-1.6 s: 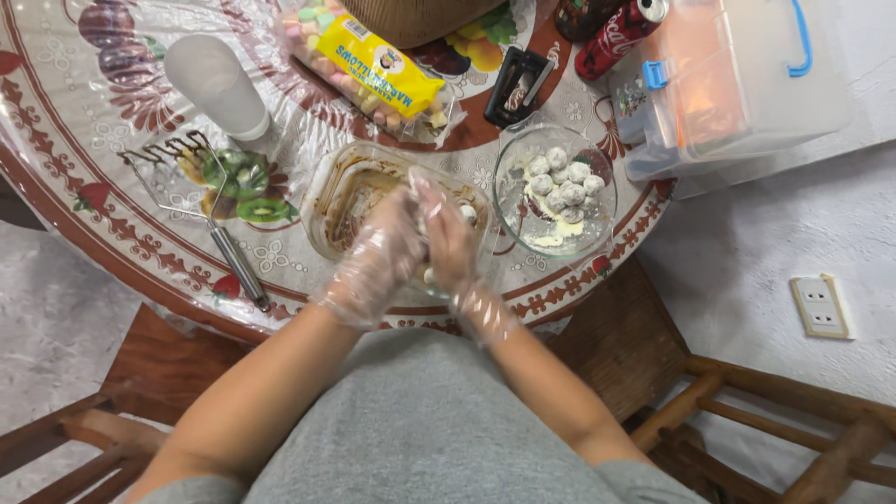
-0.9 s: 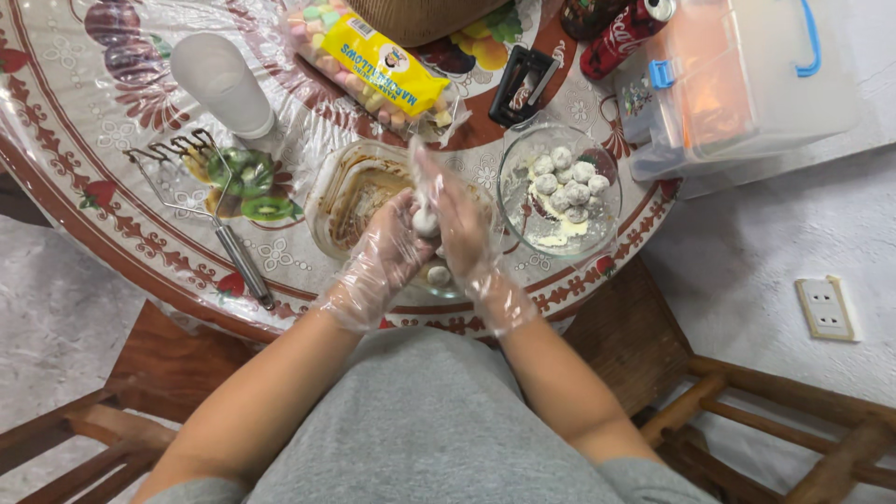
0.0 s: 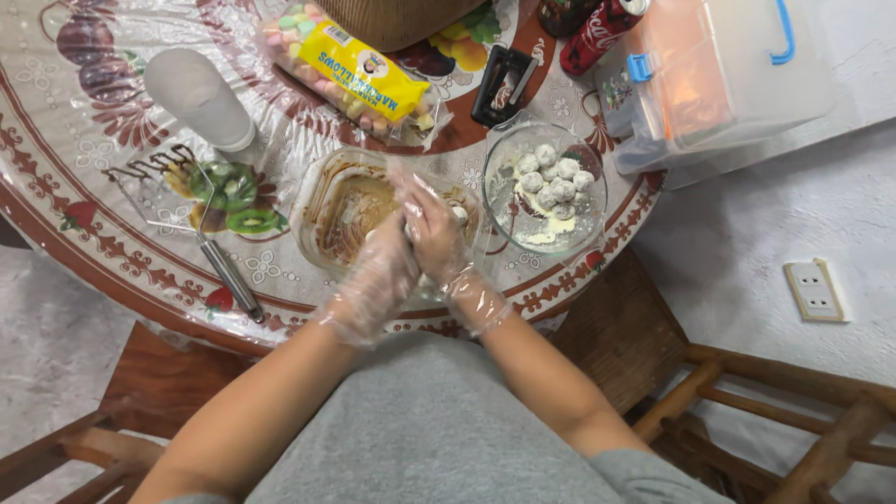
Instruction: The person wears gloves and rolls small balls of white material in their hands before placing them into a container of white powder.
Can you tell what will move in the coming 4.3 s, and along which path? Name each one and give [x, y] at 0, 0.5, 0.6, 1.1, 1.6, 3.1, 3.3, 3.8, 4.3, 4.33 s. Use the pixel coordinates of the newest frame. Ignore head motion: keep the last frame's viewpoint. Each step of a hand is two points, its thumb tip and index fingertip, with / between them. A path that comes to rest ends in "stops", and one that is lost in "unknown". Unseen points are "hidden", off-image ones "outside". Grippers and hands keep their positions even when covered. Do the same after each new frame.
white powder-coated ball: [401, 234] [402, 236] [402, 236] [392, 230] [366, 229] stops
left hand: [399, 210]/[425, 214] [409, 199]/[434, 199] [395, 206]/[419, 208] [382, 203]/[408, 205] [352, 182]/[368, 182] [418, 191]/[454, 198] [408, 197]/[434, 204] [383, 193]/[411, 187] [414, 204]/[443, 206] [410, 200]/[438, 202]
right hand: [410, 211]/[391, 177] [403, 208]/[387, 180] [413, 215]/[403, 184] [408, 201]/[394, 172] [572, 194]/[584, 166] [420, 242]/[424, 207] [424, 209]/[422, 184] [416, 204]/[402, 185] stops

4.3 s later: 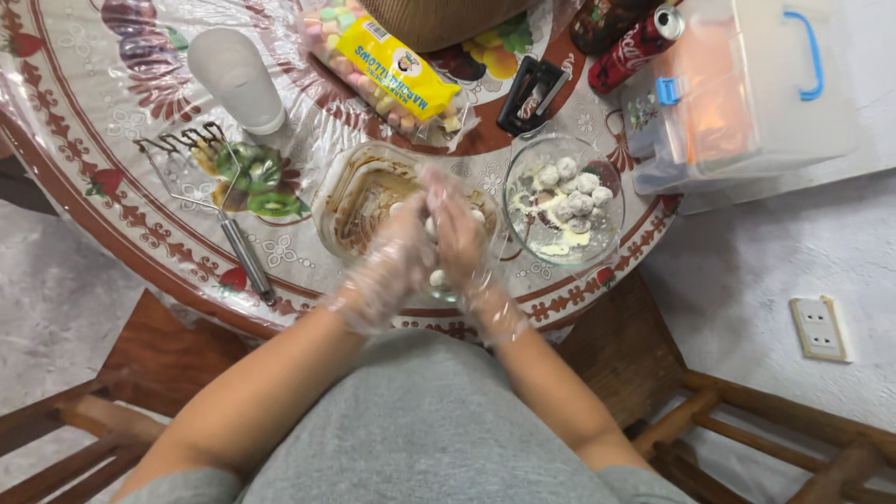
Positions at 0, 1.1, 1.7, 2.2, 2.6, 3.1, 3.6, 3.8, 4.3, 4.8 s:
white powder-coated ball: [431, 225] [426, 224] [419, 226] [397, 211] stops
white powder-coated ball: hidden hidden hidden hidden hidden hidden hidden [579, 179] [441, 222] hidden
left hand: [425, 191]/[452, 195] [420, 194]/[445, 214] [401, 207]/[423, 209] [341, 167]/[372, 165] [362, 167]/[393, 169] [367, 177]/[394, 178] [377, 174]/[403, 180] [373, 176]/[401, 181] [427, 181]/[458, 190] [428, 190]/[456, 195]
right hand: [437, 201]/[422, 170] [430, 194]/[413, 163] [424, 190]/[417, 163] [514, 194]/[506, 170] [591, 188]/[607, 172] [603, 207]/[590, 172] [586, 202]/[559, 175] [573, 202]/[561, 188] [452, 218]/[443, 201] [433, 188]/[417, 162]

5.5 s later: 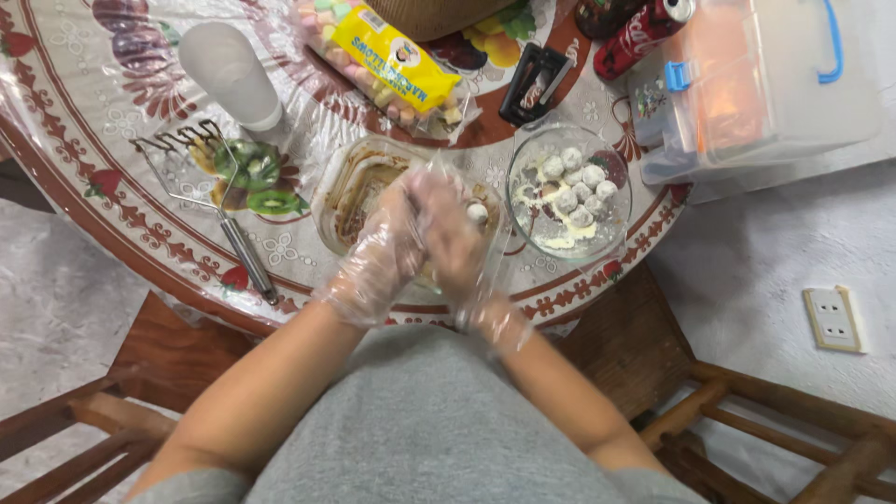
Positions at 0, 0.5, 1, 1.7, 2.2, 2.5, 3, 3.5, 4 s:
white powder-coated ball: hidden [437, 221] hidden hidden [368, 193] [414, 184] stops
white powder-coated ball: hidden hidden hidden hidden hidden hidden [557, 186] [441, 216] [428, 222]
left hand: [419, 163]/[436, 179] [411, 183]/[444, 184] [414, 177]/[434, 185] [429, 209]/[440, 202] [338, 173]/[366, 173] [349, 178]/[370, 177] [362, 172]/[387, 176] [432, 173]/[468, 181] [425, 188]/[448, 188]
right hand: [429, 215]/[416, 177] [443, 182]/[426, 148] [403, 207]/[387, 179] [402, 188]/[393, 161] [558, 191]/[559, 174] [568, 215]/[556, 195] [548, 197]/[559, 178] [454, 223]/[449, 193] [419, 197]/[431, 187]

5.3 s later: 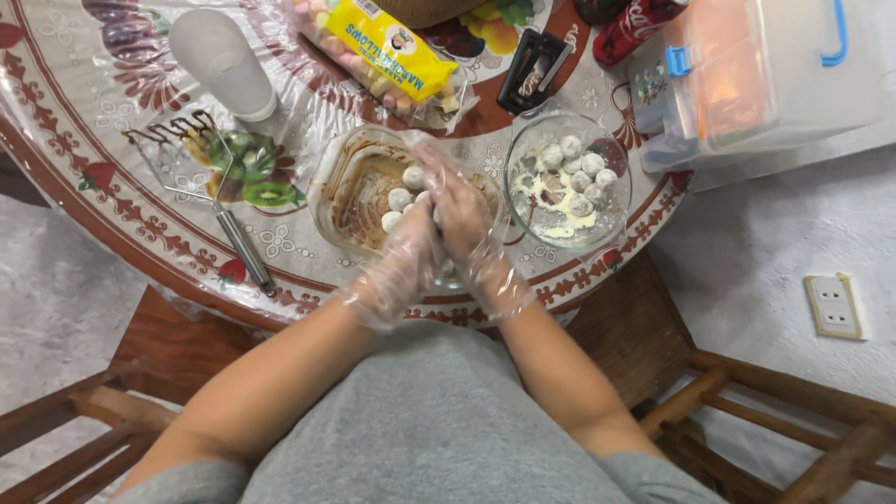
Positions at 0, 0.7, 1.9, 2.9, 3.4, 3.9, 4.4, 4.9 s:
white powder-coated ball: [438, 214] hidden [375, 163] stops
white powder-coated ball: hidden hidden hidden [572, 142] [443, 207] [436, 206] [428, 206] [398, 198]
left hand: [438, 185]/[465, 184] [420, 173]/[450, 184] [325, 160]/[348, 150] [369, 164]/[399, 167] [427, 175]/[450, 174] [410, 157]/[440, 175] [450, 199]/[442, 181] [412, 186]/[437, 191]
right hand: [437, 179]/[423, 152] [429, 207]/[418, 167] [567, 161]/[568, 128] [568, 150]/[580, 145] [449, 177]/[443, 174] [425, 185]/[414, 153] [442, 185]/[417, 161] [405, 198]/[407, 160]

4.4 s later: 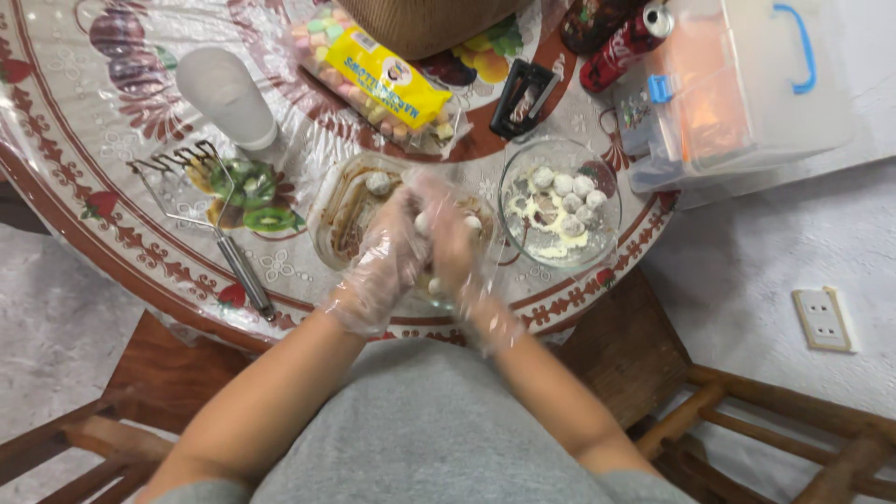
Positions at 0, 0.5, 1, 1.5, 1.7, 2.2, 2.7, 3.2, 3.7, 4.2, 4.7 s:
white powder-coated ball: [424, 223] [396, 215] [364, 206] stops
white powder-coated ball: hidden hidden hidden hidden hidden [524, 194] hidden hidden hidden hidden [410, 233]
left hand: [445, 216]/[437, 199] [408, 203]/[433, 208] [343, 196]/[357, 189] [378, 200]/[393, 198] [364, 204]/[380, 199] [402, 199]/[422, 208] [428, 209]/[457, 216] [429, 202]/[460, 209] [415, 195]/[438, 212] [400, 196]/[422, 204] [406, 197]/[428, 202]
right hand: [438, 203]/[413, 180] [402, 216]/[403, 179] [514, 168]/[503, 136] [538, 184]/[541, 181] [521, 187]/[536, 177] [524, 197]/[522, 182] [414, 203]/[417, 180] [433, 210]/[415, 189] [413, 219]/[406, 187] [423, 202]/[411, 177] [423, 195]/[399, 170]

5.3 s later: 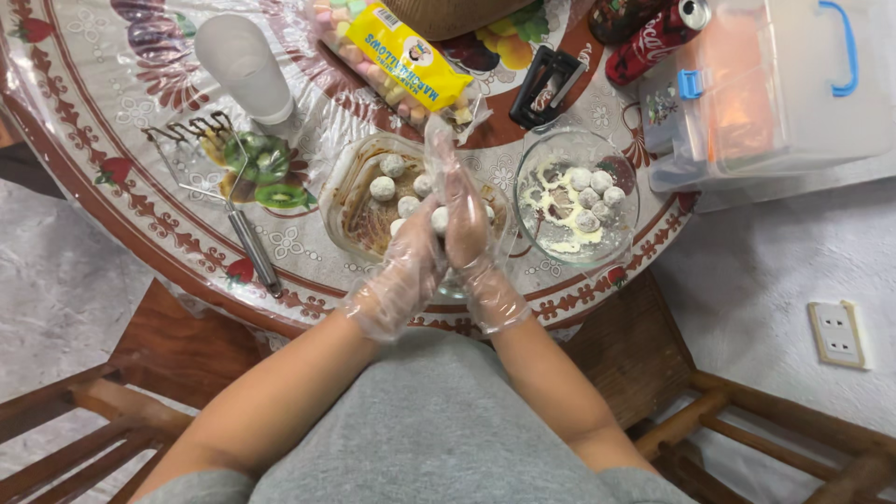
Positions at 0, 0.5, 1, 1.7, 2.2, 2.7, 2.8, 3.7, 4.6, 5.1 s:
white powder-coated ball: [441, 220] [378, 217] hidden hidden [362, 201] stops
left hand: [438, 185]/[460, 198] [334, 190]/[363, 185] [397, 192]/[402, 192] [402, 184]/[414, 194] [430, 219]/[403, 240] [438, 176]/[448, 184] [432, 175]/[447, 184] [385, 172]/[412, 188] [400, 183]/[428, 196] [424, 180]/[452, 183]
right hand: [453, 169]/[433, 124] [543, 167]/[523, 129] [486, 208]/[477, 203] [435, 237]/[415, 239] [500, 220]/[501, 214] [603, 194]/[615, 171] [586, 196]/[597, 178] [576, 204]/[578, 191] [552, 167]/[558, 148] [583, 194]/[581, 176]

